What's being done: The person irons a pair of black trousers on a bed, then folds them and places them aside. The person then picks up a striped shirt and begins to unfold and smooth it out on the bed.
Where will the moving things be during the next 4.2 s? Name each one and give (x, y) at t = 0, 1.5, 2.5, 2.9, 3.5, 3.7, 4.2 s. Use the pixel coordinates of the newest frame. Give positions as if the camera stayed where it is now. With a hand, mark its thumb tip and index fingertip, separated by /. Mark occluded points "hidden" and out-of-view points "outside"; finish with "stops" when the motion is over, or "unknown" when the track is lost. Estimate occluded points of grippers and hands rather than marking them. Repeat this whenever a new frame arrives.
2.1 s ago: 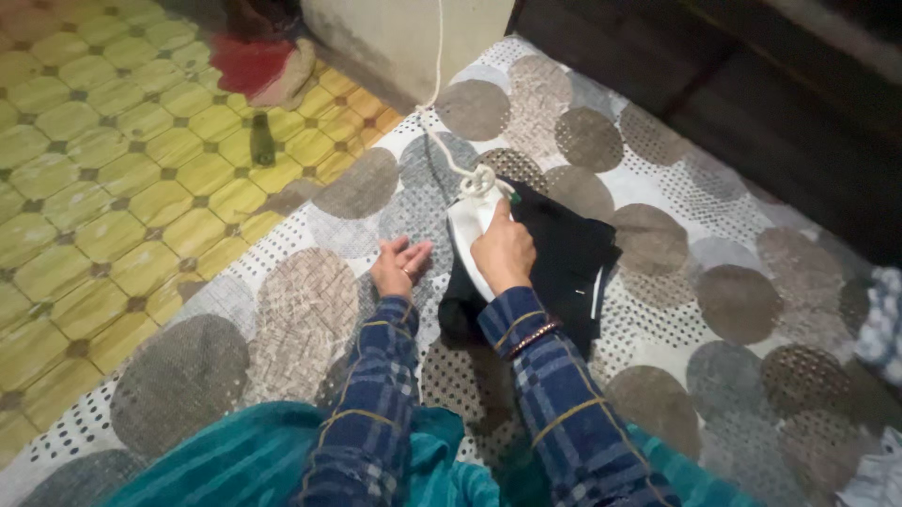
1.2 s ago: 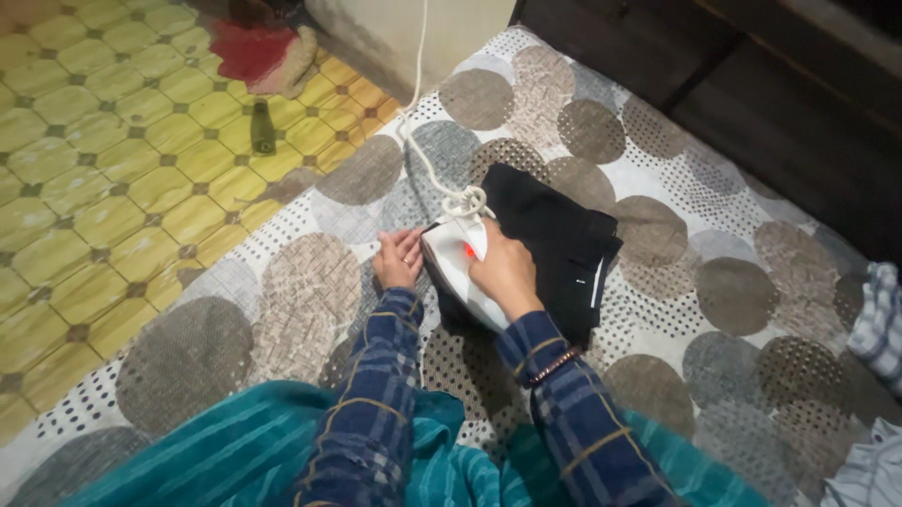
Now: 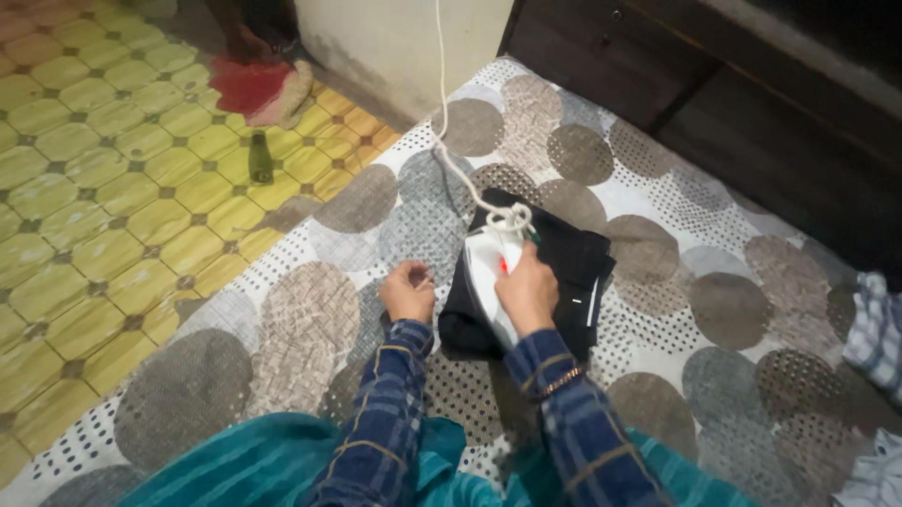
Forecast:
white and purple iron: (496, 276) (518, 266) (601, 255) (608, 282) (585, 277) (530, 261) (489, 220)
left hand: (425, 282)/(425, 269) (464, 292)/(451, 279) (507, 307)/(478, 264) (504, 310)/(477, 270) (432, 251)/(417, 264) (413, 243)/(396, 256) (385, 240)/(374, 247)
right hand: (501, 262)/(525, 248) (527, 260)/(549, 256) (612, 233)/(629, 234) (618, 263)/(638, 262) (585, 256)/(593, 244) (526, 242)/(534, 228) (441, 223)/(446, 223)

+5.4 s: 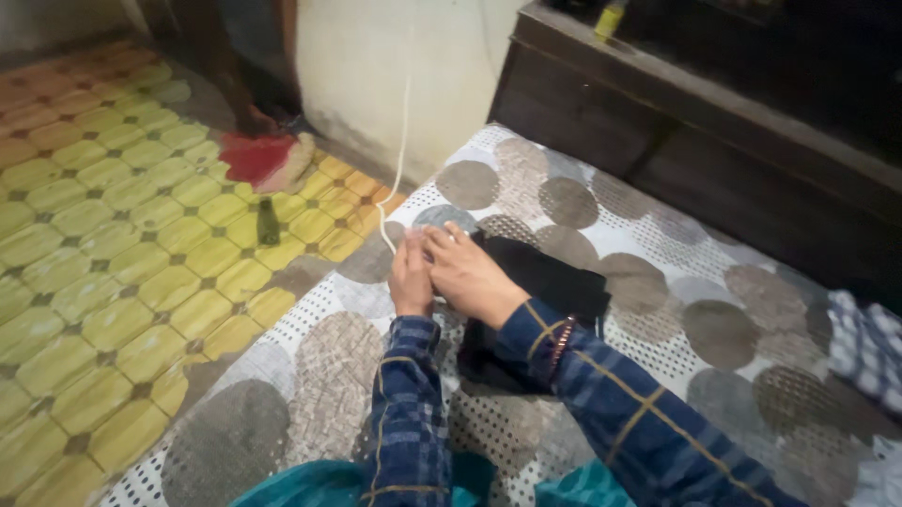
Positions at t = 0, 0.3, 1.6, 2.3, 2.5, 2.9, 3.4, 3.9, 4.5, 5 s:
black trousers: (536, 299) (536, 299) (536, 299) (664, 260) (617, 305) (605, 326) stops
left hand: (408, 234)/(426, 237) (533, 240)/(504, 224) (571, 370)/(585, 314) (641, 234)/(625, 220) (570, 309)/(557, 298) (545, 332)/(521, 318) (595, 350)/(586, 315) (593, 361)/(579, 314) (578, 389)/(574, 330) (546, 263)/(546, 240)
right hand: (433, 275)/(418, 252) (544, 285)/(532, 247) (594, 326)/(599, 333) (688, 305)/(694, 294) (655, 318)/(670, 300) (593, 350)/(620, 323) (583, 349)/(593, 315) (587, 309)/(613, 284) (584, 356)/(615, 331) (577, 348)/(595, 321)

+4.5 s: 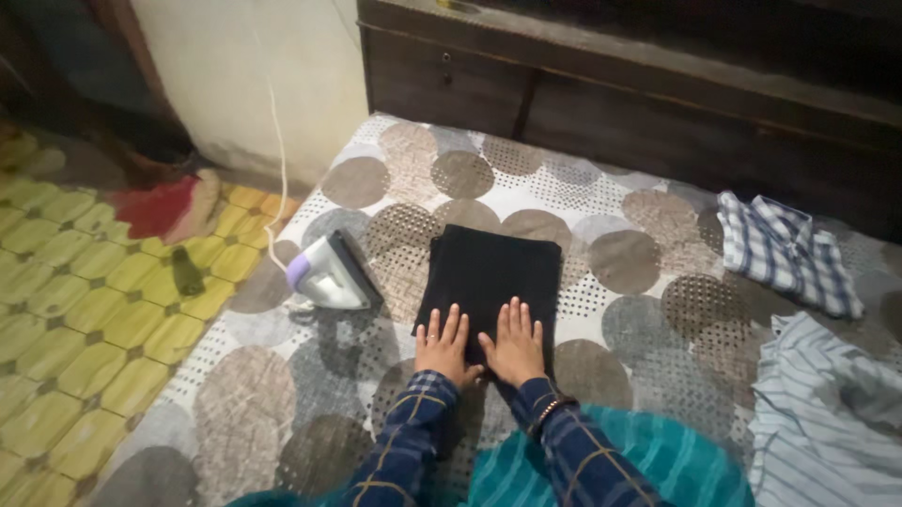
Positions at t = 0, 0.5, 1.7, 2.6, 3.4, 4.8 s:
white and purple iron: (331, 276) (331, 276) (474, 289) (449, 307) (459, 293) (448, 297)
left hand: (479, 371)/(463, 315) (379, 267)/(372, 244) (473, 270)/(457, 257) (385, 263)/(387, 259) (415, 322)/(415, 320) (409, 326)/(410, 324)
right hand: (481, 337)/(507, 304) (468, 333)/(484, 300) (507, 293)/(508, 293) (453, 274)/(473, 281) (460, 261)/(477, 233) (446, 269)/(456, 240)

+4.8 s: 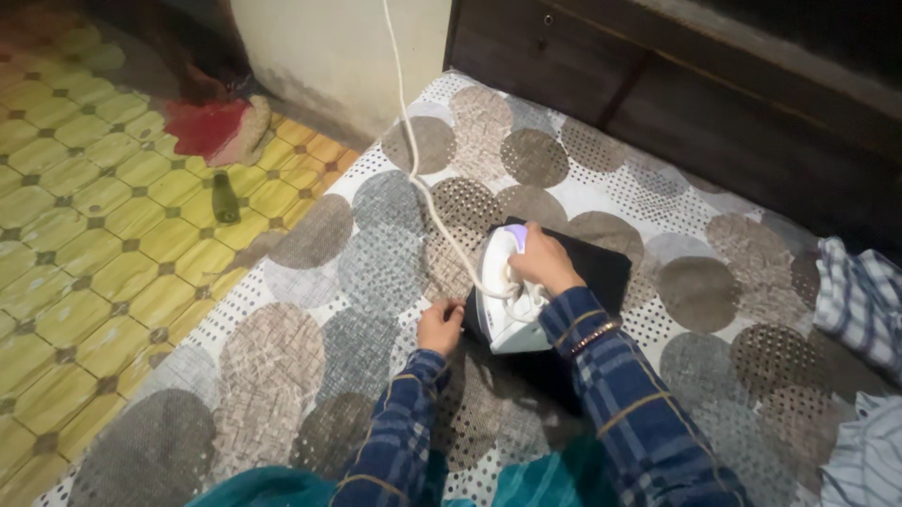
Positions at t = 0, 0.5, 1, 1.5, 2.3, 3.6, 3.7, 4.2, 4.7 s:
white and purple iron: (513, 289) (515, 293) (520, 323) (514, 280) (519, 337) (535, 318) (534, 330) (542, 291) (563, 280)
right hand: (516, 259)/(531, 228) (525, 265)/(539, 239) (537, 295)/(557, 270) (529, 248)/(549, 225) (538, 311)/(562, 288) (553, 291)/(578, 269) (556, 304)/(583, 283) (561, 263)/(584, 242) (573, 250)/(587, 227)

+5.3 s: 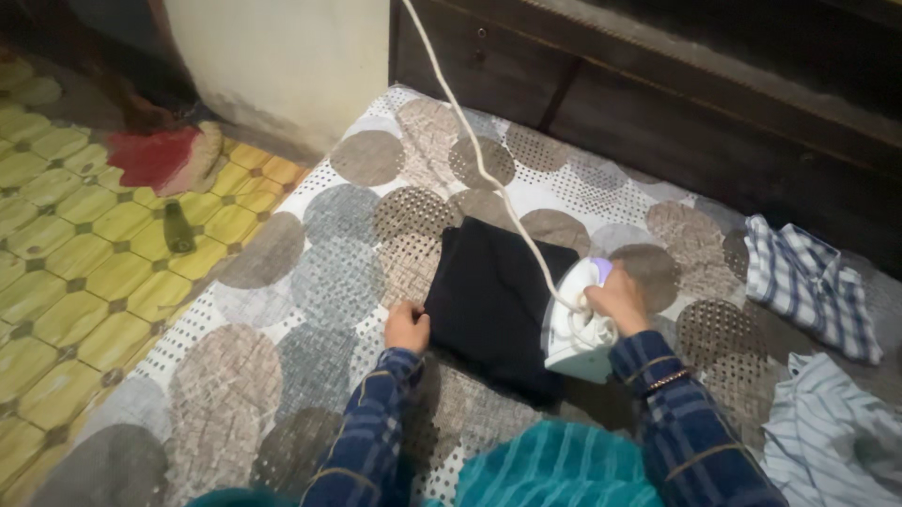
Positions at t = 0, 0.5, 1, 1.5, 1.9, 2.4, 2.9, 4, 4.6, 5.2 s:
white and purple iron: (582, 318) (575, 282) (576, 295) (517, 352) (506, 314) (502, 330) (443, 265) (372, 202) stops
left hand: (425, 315)/(420, 310) (445, 315)/(422, 305) (440, 313)/(422, 296) (422, 306)/(429, 301) (417, 303)/(424, 300) (423, 323)/(426, 312) (377, 318)/(375, 307) (404, 301)/(396, 300) (438, 305)/(423, 300) (443, 306)/(410, 298)
right hand: (593, 290)/(614, 266) (588, 252)/(610, 235) (592, 269)/(604, 262) (515, 316)/(525, 282) (512, 281)/(528, 258) (506, 301)/(529, 280) (450, 234)/(456, 238) (411, 260)/(417, 228) (512, 323)/(517, 304) (506, 326)/(512, 304)

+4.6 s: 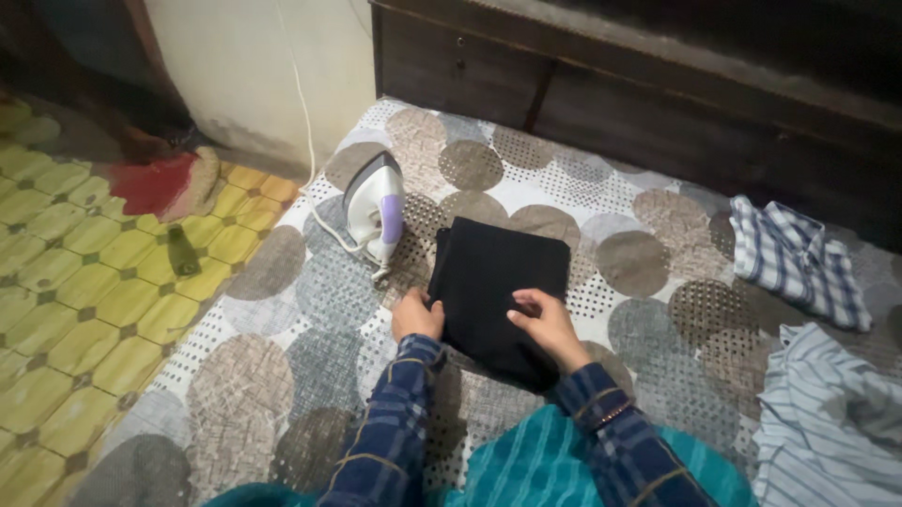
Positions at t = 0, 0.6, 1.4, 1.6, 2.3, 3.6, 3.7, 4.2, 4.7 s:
black trousers: (496, 299) (496, 299) (495, 293) (491, 294) (516, 272) (635, 313) (635, 296) (642, 260) (642, 260)
left hand: (439, 303)/(425, 299) (443, 303)/(412, 298) (448, 283)/(427, 299) (449, 287)/(425, 298) (488, 254)/(484, 262) (591, 279)/(587, 273) (590, 256)/(586, 265) (634, 281)/(630, 248) (630, 289)/(626, 249)
right hand: (511, 315)/(515, 297) (506, 318)/(510, 297) (516, 317)/(522, 297) (517, 315)/(524, 297) (511, 326)/(525, 271) (697, 297)/(684, 286) (702, 279)/(692, 268) (632, 282)/(653, 255) (643, 285)/(667, 260)

